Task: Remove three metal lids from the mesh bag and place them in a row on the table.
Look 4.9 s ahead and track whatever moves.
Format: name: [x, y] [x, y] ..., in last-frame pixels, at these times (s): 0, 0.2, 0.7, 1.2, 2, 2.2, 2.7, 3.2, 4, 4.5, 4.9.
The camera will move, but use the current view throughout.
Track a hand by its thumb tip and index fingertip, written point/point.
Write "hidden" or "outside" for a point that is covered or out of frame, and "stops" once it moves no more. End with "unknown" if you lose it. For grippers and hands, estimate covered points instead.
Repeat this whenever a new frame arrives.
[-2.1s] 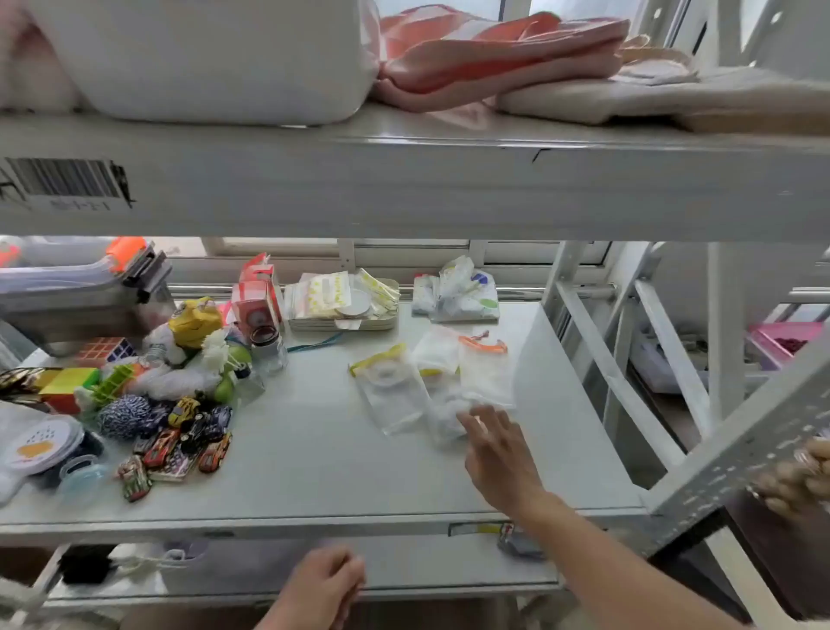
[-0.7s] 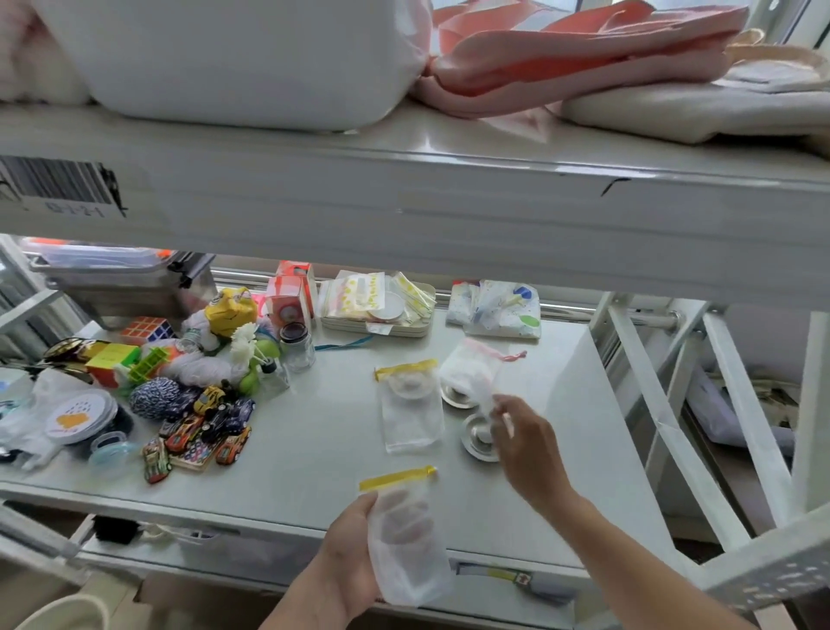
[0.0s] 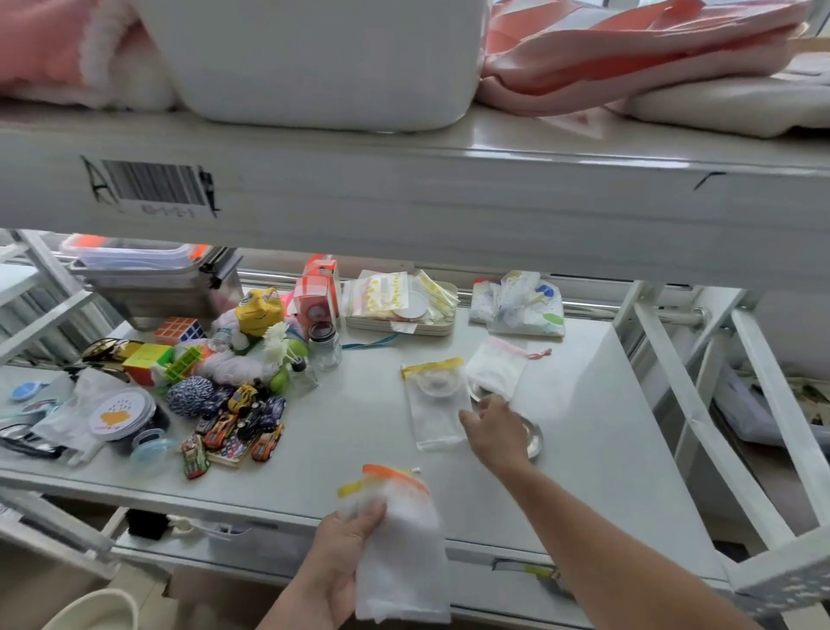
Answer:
mesh bag with yellow trim: [355, 500] [334, 502] hidden hidden hidden hidden hidden hidden hidden hidden hidden
mesh bag with yellow trim: [437, 404] [432, 404] [392, 515] [396, 529] [369, 456] [367, 466] hidden hidden hidden hidden hidden
mesh bag with pink trim: [498, 366] [498, 366] [498, 366] [496, 359] [419, 497] [420, 506] [421, 519] [416, 531] [387, 522] [331, 523] [306, 493]
large round metal lid: [529, 439] [529, 439] [529, 439] [529, 439] [529, 439] [516, 434] [451, 470] [404, 506] hidden hidden hidden
medium round metal lid: [482, 388] [482, 388] [482, 388] [482, 388] [482, 388] [482, 388] [482, 388] [482, 387] [376, 506] [334, 542] [304, 542]
small round metal lid: [437, 381] [437, 381] [437, 381] [437, 381] [437, 381] [437, 381] [437, 381] [437, 381] [437, 381] [416, 390] [322, 529]
left hand: [389, 512]/[401, 509] [368, 512]/[382, 506] [370, 469]/[411, 490] [395, 513]/[403, 508] [422, 493]/[423, 482] [413, 498]/[420, 491] [407, 482]/[420, 486] [398, 494]/[408, 487] [389, 494]/[392, 486] [350, 552]/[359, 518] [302, 501]/[343, 506]
right hand: [463, 410]/[479, 411] [446, 419]/[457, 420] [423, 536]/[408, 527] [481, 388]/[481, 396] [467, 494]/[451, 480] [517, 430]/[540, 411] [443, 467]/[454, 463] [471, 397]/[495, 365] [394, 448]/[403, 412] [403, 410]/[424, 379] [296, 591]/[318, 479]

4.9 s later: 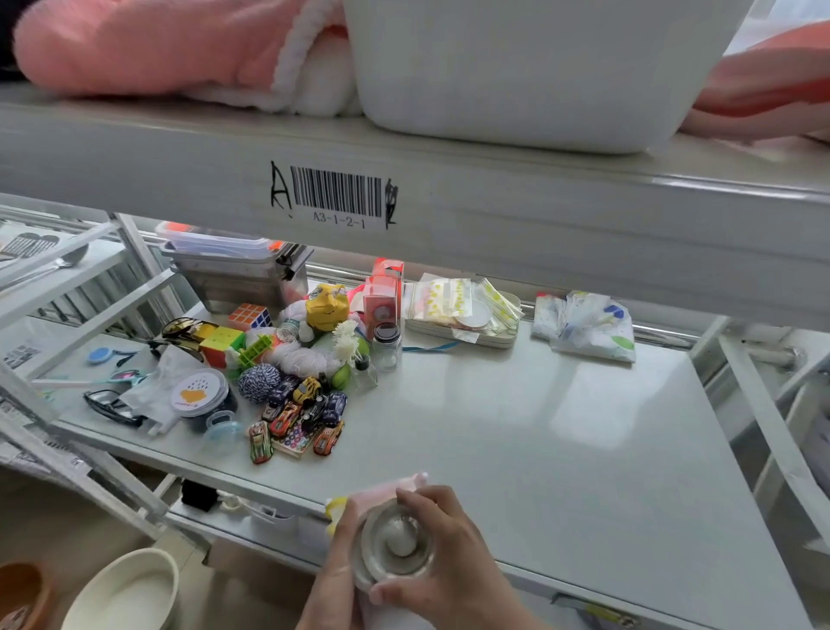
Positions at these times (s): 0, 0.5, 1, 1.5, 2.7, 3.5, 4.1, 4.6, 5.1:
mesh bag with pink trim: [379, 499] [350, 523] [313, 566] [326, 539] [380, 543] [349, 554] [360, 555] [358, 539] [336, 523]
large round metal lid: hidden hidden [340, 532] [354, 525] hidden [343, 515] [358, 514] [362, 511] [403, 484]
medium round metal lid: [375, 548] [337, 542] [301, 537] [311, 533] [386, 511] [444, 422] [448, 416] stops
small round metal lid: [396, 539] [366, 562] [433, 417] [461, 381] [462, 374] stops
left hand: [373, 506]/[406, 515] [343, 541]/[381, 531] [312, 515]/[323, 522] [319, 502]/[338, 507] [369, 471]/[415, 512] [333, 510]/[346, 510] [339, 519]/[346, 518] [349, 483]/[370, 499] [319, 496]/[336, 500]
right hand: [370, 599]/[389, 486] [377, 577]/[380, 565] [445, 433]/[448, 437] [464, 396]/[479, 396] [407, 520]/[408, 522] [454, 433]/[460, 437] [463, 438]/[467, 436] [390, 516]/[390, 508] [425, 505]/[426, 503]

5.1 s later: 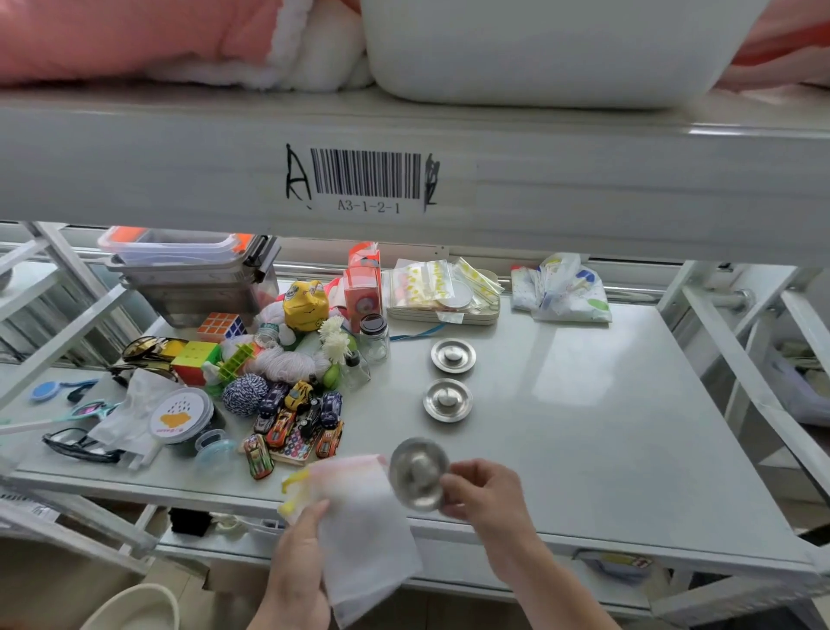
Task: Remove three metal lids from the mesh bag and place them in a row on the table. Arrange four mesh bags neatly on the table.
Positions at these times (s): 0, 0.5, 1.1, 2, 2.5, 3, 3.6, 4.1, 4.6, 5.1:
mesh bag with yellow trim: hidden hidden hidden [421, 537] [422, 519] [456, 475] [450, 490] [433, 520] [455, 526] [468, 514]
mesh bag with orange trim: hidden hidden hidden hidden hidden [487, 445] [525, 535] [506, 550] [531, 553] [546, 552]
mesh bag with yellow trim: hidden hidden [421, 538] [485, 554] [486, 550] [513, 531] [654, 337] [593, 380] [606, 375] [615, 374]
mesh bag with pink trim: [363, 526] [361, 535] [485, 534] [529, 371] stops
large round metal lid: [419, 474] [447, 456] stops
left hand: [336, 501]/[353, 502] [334, 508]/[346, 496] [435, 493]/[452, 488] [464, 521]/[474, 508] [472, 503]/[470, 486] [492, 473]/[514, 481] [484, 495]/[502, 494] [464, 520]/[472, 519] [481, 523]/[497, 521] [509, 515]/[513, 513]
right hand: [444, 491]/[444, 489] [481, 459]/[481, 470] [506, 510]/[498, 515] [550, 377]/[558, 366] [558, 366]/[564, 374] [549, 508]/[535, 512] [661, 351]/[667, 364] [620, 370]/[637, 378] [645, 371]/[651, 369] [599, 419]/[599, 439]

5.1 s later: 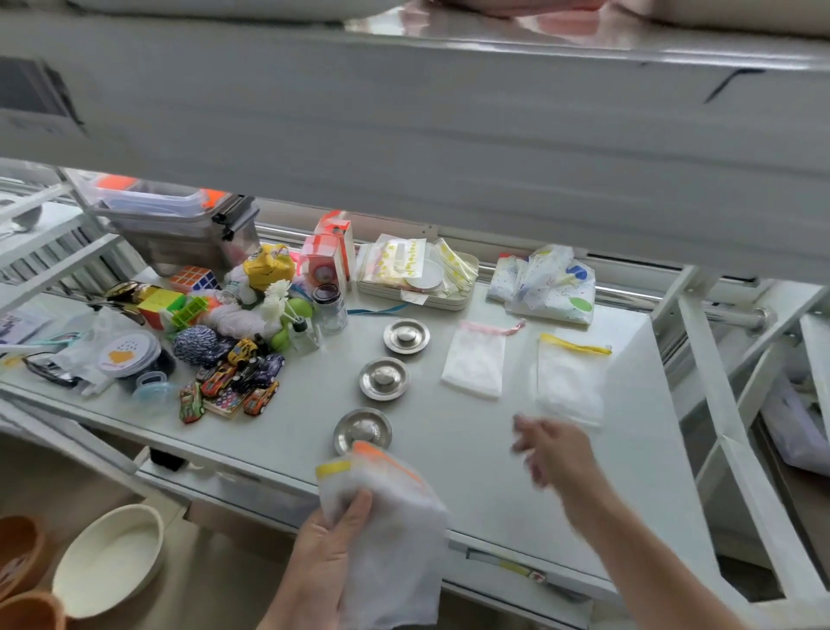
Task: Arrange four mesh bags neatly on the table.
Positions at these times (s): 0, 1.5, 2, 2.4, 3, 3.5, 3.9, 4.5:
mesh bag with yellow trim: [335, 487] [317, 568] [443, 569] [581, 509] [579, 497] stops
mesh bag with orange trim: [393, 539] [456, 452] [465, 455] stops
left hand: [375, 496]/[382, 495] [306, 506]/[325, 541] [440, 504]/[461, 535] [551, 500]/[554, 490] [542, 485]/[530, 450] [471, 484]/[468, 465] [466, 481]/[459, 456] [484, 393]/[490, 380]
right hand: [520, 419]/[515, 440] [492, 475]/[498, 465] [505, 522]/[476, 549] [614, 498]/[625, 482] [619, 500]/[635, 479] [613, 507]/[630, 481] [611, 462]/[622, 438] [574, 410]/[573, 388]

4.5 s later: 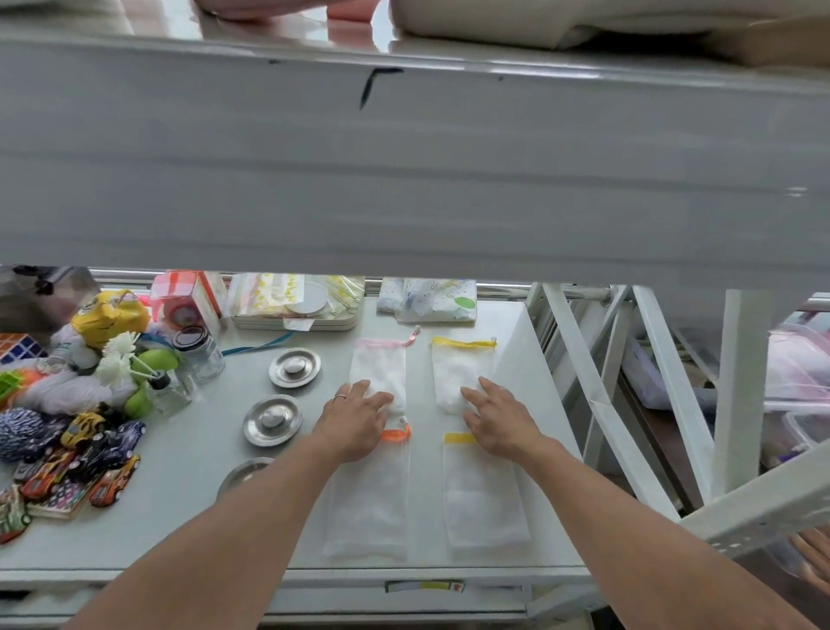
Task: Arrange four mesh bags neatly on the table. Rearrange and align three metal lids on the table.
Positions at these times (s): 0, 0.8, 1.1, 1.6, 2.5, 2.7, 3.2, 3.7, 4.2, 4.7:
large round metal lid: [244, 478] [244, 478] [244, 478] [244, 478] [250, 496] [253, 497] [258, 497] [259, 498] [255, 502] [253, 502]
medium round metal lid: [272, 421] [272, 421] [272, 421] [272, 421] [278, 420] [281, 420] stops
left hand: [383, 411]/[388, 395] [387, 530]/[385, 487] [386, 530]/[385, 485] [370, 514]/[373, 470] [271, 433]/[287, 411] [274, 431]/[292, 410] [286, 395]/[296, 374] [291, 387]/[304, 371] [273, 450]/[285, 409] [273, 442]/[285, 400]
right hand: [469, 408]/[466, 385] [465, 531]/[472, 496] [466, 531]/[475, 495] [478, 488]/[492, 443] [245, 580]/[256, 529] [238, 584]/[257, 530] [236, 591]/[255, 537] [228, 603]/[256, 541] [221, 598]/[249, 542] [217, 582]/[250, 518]

